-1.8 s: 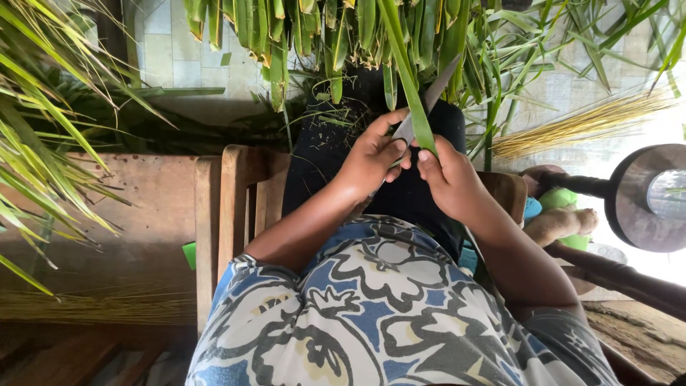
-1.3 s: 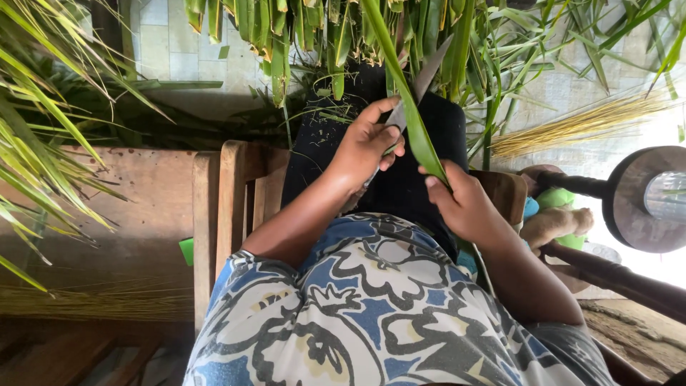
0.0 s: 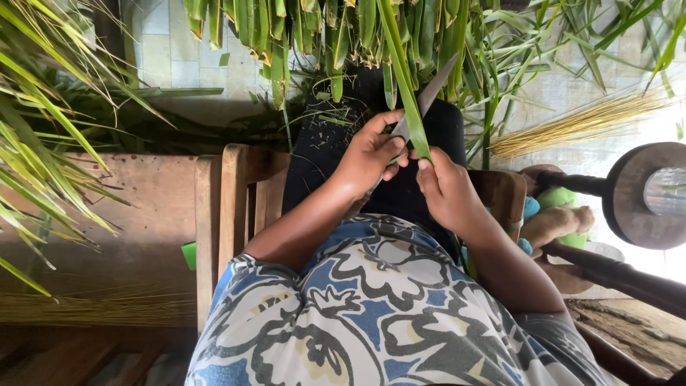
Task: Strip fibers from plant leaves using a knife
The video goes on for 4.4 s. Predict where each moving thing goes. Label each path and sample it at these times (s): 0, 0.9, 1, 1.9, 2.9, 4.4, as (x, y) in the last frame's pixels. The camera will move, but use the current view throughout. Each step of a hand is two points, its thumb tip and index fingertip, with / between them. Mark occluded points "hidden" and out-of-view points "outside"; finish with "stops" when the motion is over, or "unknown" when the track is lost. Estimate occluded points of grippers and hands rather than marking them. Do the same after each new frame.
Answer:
long metal knife: (407, 122) (401, 117) (399, 114) (411, 121) (317, 76) (420, 147)
palm leaf with thin midrib: (402, 73) (400, 77) (400, 81) (408, 76) (403, 78) (377, 76)
left hand: (400, 142)/(405, 113) (396, 135)/(400, 106) (394, 132)/(399, 103) (402, 139)/(409, 112) (319, 88)/(309, 60) (404, 163)/(424, 123)
right hand: (424, 163)/(412, 155) (428, 171)/(414, 164) (432, 180)/(418, 170) (424, 165)/(414, 162) (451, 164)/(439, 170) (430, 139)/(423, 149)

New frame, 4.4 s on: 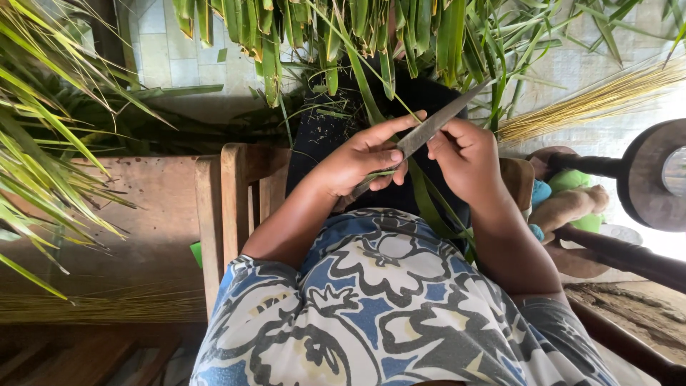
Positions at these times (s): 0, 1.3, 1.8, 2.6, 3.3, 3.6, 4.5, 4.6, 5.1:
long metal knife: (418, 138) (346, 80) (317, 73) (421, 143) (399, 118) (386, 107) (350, 84) (380, 98) (420, 145)
palm leaf with thin midrib: (370, 66) (380, 111) (391, 91) (403, 84) (401, 98) (399, 114) (414, 103) (422, 95) (399, 94)
left hand: (402, 156)/(421, 114) (342, 102)/(342, 66) (319, 85)/(316, 52) (410, 160)/(426, 119) (390, 138)/(399, 97) (377, 128)/(385, 88) (345, 110)/(349, 69) (366, 133)/(375, 96) (407, 163)/(426, 128)
right hand: (428, 130)/(421, 140) (439, 181)/(436, 169) (453, 168)/(449, 159) (430, 134)/(421, 146) (423, 156)/(414, 161) (433, 172)/(422, 174) (454, 176)/(452, 174) (454, 156)/(449, 157) (432, 147)/(429, 146)

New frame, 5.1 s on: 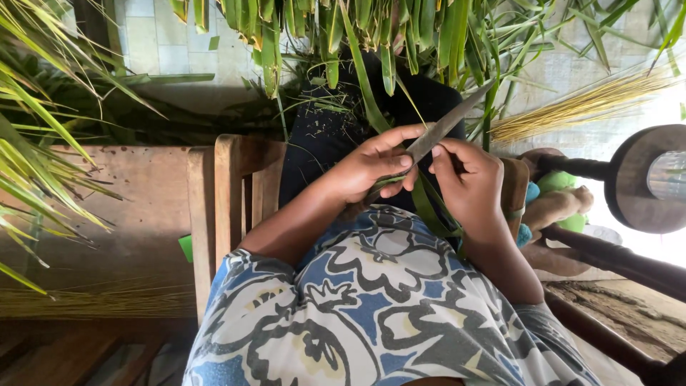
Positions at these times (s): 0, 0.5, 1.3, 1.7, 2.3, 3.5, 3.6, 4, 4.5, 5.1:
long metal knife: (423, 144) (393, 115) (336, 74) (413, 146) (417, 143) (391, 107) (380, 90) (368, 89) (420, 149) (404, 128)
palm leaf with thin midrib: (405, 91) (404, 110) (416, 115) (407, 88) (394, 82) (401, 105) (395, 103) (393, 105) (382, 87) (388, 98)
left hand: (410, 161)/(430, 126) (382, 133)/(395, 91) (334, 95)/(331, 49) (401, 162)/(417, 109) (404, 160)/(426, 115) (383, 124)/(393, 85) (372, 115)/(380, 74) (362, 112)/(370, 72) (408, 162)/(425, 127) (395, 141)/(408, 108)
right hand: (437, 146)/(433, 144) (443, 165)/(435, 162) (459, 185)/(456, 179) (445, 143)/(437, 142) (440, 143)/(433, 149) (437, 166)/(428, 163) (437, 171)/(427, 170) (433, 163)/(434, 153) (428, 145)/(423, 146) (431, 160)/(430, 156)

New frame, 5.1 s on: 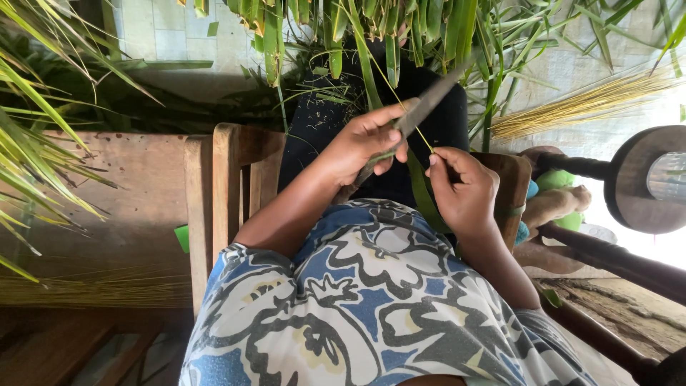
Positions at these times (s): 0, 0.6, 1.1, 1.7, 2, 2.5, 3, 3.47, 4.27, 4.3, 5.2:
long metal knife: (408, 122) (341, 66) (334, 60) (385, 109) (394, 107) (385, 92) (369, 77) (318, 60) (430, 143) (432, 143) (423, 137)
palm leaf with thin midrib: (393, 91) (391, 109) (402, 117) (440, 104) (421, 117) (418, 122) (417, 121) (415, 109) (410, 79) (403, 80) (395, 67)
left hand: (399, 136)/(413, 102) (338, 83)/(349, 52) (332, 74)/(341, 47) (377, 123)/(391, 88) (383, 124)/(397, 80) (374, 121)/(387, 69) (363, 106)/(367, 51) (319, 77)/(308, 27) (412, 159)/(434, 115) (418, 162)/(441, 117) (409, 153)/(431, 109)
right hand: (436, 156)/(434, 152) (449, 170)/(449, 164) (478, 196)/(478, 183) (474, 173)/(475, 167) (467, 184)/(466, 179) (472, 197)/(467, 192) (481, 204)/(477, 196) (512, 194)/(510, 189) (458, 143)/(461, 136) (452, 142)/(457, 135) (440, 132)/(435, 137)

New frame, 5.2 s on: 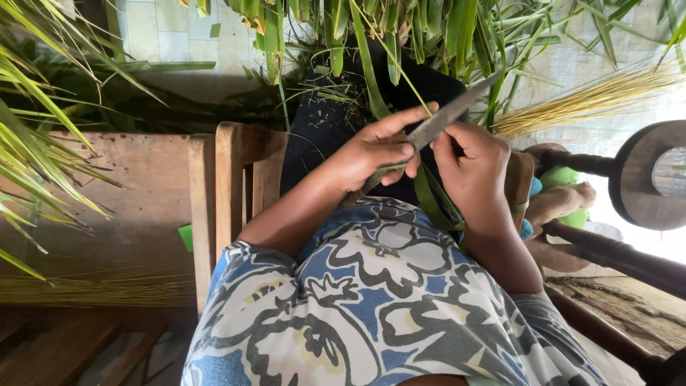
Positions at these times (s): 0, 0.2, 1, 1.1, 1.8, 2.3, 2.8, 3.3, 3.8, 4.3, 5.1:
long metal knife: (424, 133) (403, 110) (426, 137) (427, 138) (411, 121) (370, 83) (410, 134) (344, 70) (421, 142) (382, 104) (398, 115)
palm leaf with thin midrib: (396, 63) (396, 69) (396, 68) (398, 68) (403, 70) (400, 100) (396, 85) (391, 88) (397, 69) (390, 86) (380, 71)
left hand: (411, 149)/(432, 105) (394, 128)/(408, 84) (413, 157)/(434, 112) (415, 157)/(436, 113) (400, 137)/(416, 97) (365, 103)/(371, 58) (398, 148)/(418, 108) (341, 89)/(343, 40) (409, 158)/(429, 119) (374, 119)/(385, 73) (388, 132)/(404, 92)
right hand: (441, 127)/(437, 133) (440, 131)/(433, 129) (444, 128)/(439, 129) (444, 128)/(440, 132) (437, 137)/(434, 132) (442, 162)/(443, 152) (440, 148)/(439, 143) (455, 159)/(452, 154) (437, 140)/(433, 137) (442, 155)/(441, 152) (438, 137)/(434, 126)

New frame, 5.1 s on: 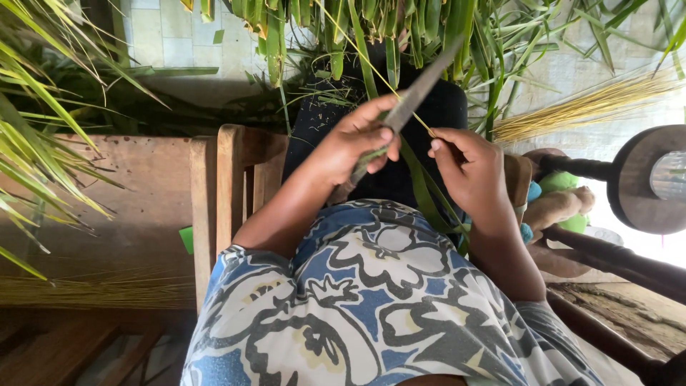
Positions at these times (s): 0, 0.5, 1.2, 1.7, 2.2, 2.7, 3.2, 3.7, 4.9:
long metal knife: (398, 117) (421, 137) (404, 114) (421, 138) (408, 126) (385, 109) (378, 103) (393, 119) (416, 137)
palm leaf with thin midrib: (379, 74) (385, 74) (396, 72) (404, 67) (397, 69) (393, 70) (383, 81) (396, 74) (385, 72)
left hand: (387, 133)/(403, 94) (411, 155)/(428, 111) (397, 128)/(409, 88) (411, 155)/(428, 110) (398, 143)/(415, 100) (379, 128)/(392, 83) (370, 127)/(383, 84) (387, 136)/(399, 89) (407, 154)/(425, 109)
right hand: (437, 138)/(432, 128) (435, 127)/(428, 131) (434, 134)/(428, 127) (435, 125)/(425, 139) (431, 135)/(420, 126) (430, 136)/(420, 128) (438, 149)/(431, 141) (442, 138)/(433, 129) (431, 125)/(425, 143)

